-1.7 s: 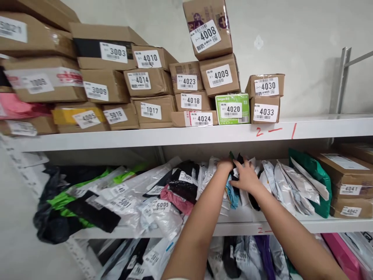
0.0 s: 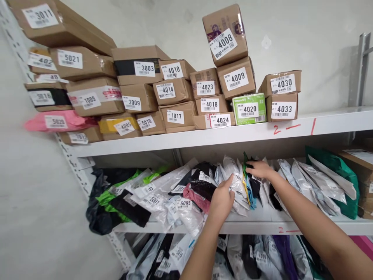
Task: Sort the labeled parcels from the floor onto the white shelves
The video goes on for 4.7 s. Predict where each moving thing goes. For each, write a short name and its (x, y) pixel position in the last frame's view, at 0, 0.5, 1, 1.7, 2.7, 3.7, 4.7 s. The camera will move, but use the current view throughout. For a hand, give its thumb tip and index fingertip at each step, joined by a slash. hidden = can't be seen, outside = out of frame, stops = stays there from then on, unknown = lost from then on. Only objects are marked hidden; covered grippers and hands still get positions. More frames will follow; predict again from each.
white mailer bag labeled 4008: (234, 185) (232, 189) (232, 187) (232, 190) (230, 183) (231, 174) hidden
small black mailer bag: (255, 180) (254, 172) (254, 172) (254, 172) (254, 172) (254, 172) hidden
left hand: (229, 191)/(232, 174) (232, 209)/(214, 204) (236, 204)/(232, 187) (215, 175)/(216, 175) (217, 189)/(217, 196) (215, 181)/(215, 185) unknown
right hand: (245, 169)/(245, 163) (232, 176)/(231, 164) (229, 176)/(233, 166) (228, 198)/(230, 172) (225, 193)/(228, 183) (218, 195)/(222, 179) outside

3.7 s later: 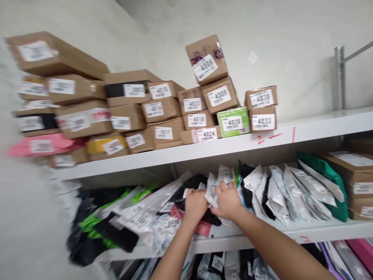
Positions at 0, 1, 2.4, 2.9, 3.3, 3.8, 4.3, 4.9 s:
brown cardboard box labeled 4042: (360, 208) (360, 208) (360, 208) (360, 208) (360, 208) (360, 208) (361, 190) (367, 199)
brown cardboard box labeled 4041: (353, 173) (353, 173) (353, 173) (353, 158) (352, 158) (347, 155) (359, 153) (360, 156)
white mailer bag labeled 4008: (223, 187) hidden hidden hidden hidden (282, 165) stops
right hand: (211, 209)/(216, 191) outside outside (365, 206)/outside outside outside/(368, 144) (341, 194)/outside (354, 202)/outside

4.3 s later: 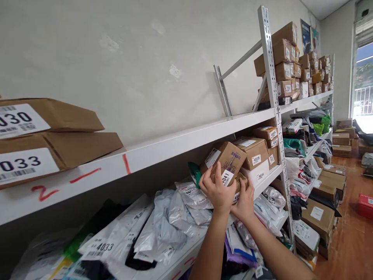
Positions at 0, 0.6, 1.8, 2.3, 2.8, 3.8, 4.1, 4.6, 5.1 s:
brown cardboard box labeled 4042: (240, 187) (242, 194) (275, 201) (258, 150) (243, 104) (234, 105) stops
brown cardboard box labeled 4041: (224, 163) (225, 167) (225, 165) (231, 167) (230, 168) (234, 170) (232, 173) (234, 178) (234, 178)
dark green mailer bag: (195, 173) (195, 173) (195, 173) (195, 173) (195, 173) (211, 184) (212, 181) (212, 183) (209, 184)
left hand: (228, 176)/(219, 164) (227, 177)/(219, 169) (232, 178)/(232, 173) (240, 178)/(241, 176) (238, 179)/(239, 176) (211, 190)/(215, 191) (210, 186)/(217, 181) (222, 186)/(225, 174) (227, 201)/(233, 188)
right hand: (225, 200)/(241, 180) (232, 204)/(244, 181) (292, 216)/(307, 204) unknown

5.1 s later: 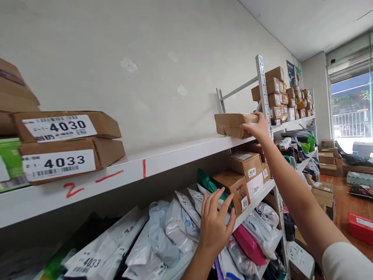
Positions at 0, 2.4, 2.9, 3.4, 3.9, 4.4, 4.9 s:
brown cardboard box labeled 4042: (236, 124) (240, 156) (241, 156) stops
right hand: (243, 128)/(254, 116) (244, 153)/(253, 143) (238, 155)/(254, 141) (234, 187)/(245, 168) (226, 204)/(229, 190) (221, 220)/(226, 205) (228, 221)/(222, 207)

